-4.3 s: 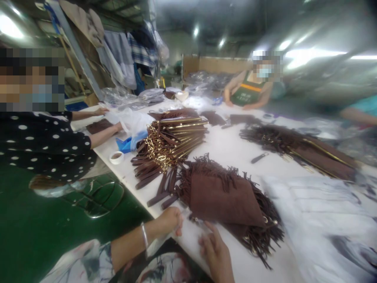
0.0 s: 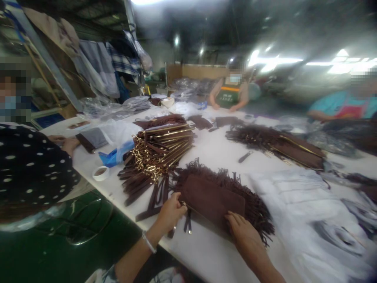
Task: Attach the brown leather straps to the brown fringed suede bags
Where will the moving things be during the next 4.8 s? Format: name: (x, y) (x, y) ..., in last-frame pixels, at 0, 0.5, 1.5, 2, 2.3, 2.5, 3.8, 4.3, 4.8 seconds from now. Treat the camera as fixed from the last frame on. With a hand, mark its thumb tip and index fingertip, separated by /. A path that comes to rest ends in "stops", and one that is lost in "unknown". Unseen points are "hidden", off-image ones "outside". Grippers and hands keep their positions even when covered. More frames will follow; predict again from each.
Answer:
small translucent white wrapping sheet: hidden hidden hidden hidden hidden hidden outside outside (290, 274)
left hand: (183, 207)/(181, 193) (179, 221)/(177, 203) unknown
right hand: (234, 226)/(226, 218) (231, 233)/(223, 223) (254, 244)/(248, 237) outside outside outside outside outside outside

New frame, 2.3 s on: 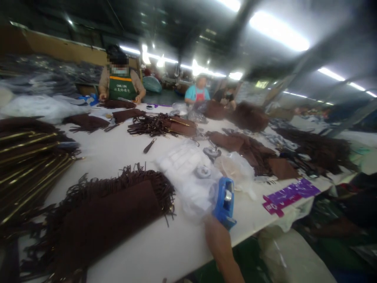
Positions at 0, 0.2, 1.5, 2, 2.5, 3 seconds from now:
small translucent white wrapping sheet: hidden hidden (205, 206) (193, 211) (175, 226) (136, 262)
right hand: (211, 222)/(204, 219) (210, 214)/(204, 202) (206, 225)/(202, 216) (198, 220)/(199, 208) (185, 222)/(184, 232) (150, 249)/(151, 255)

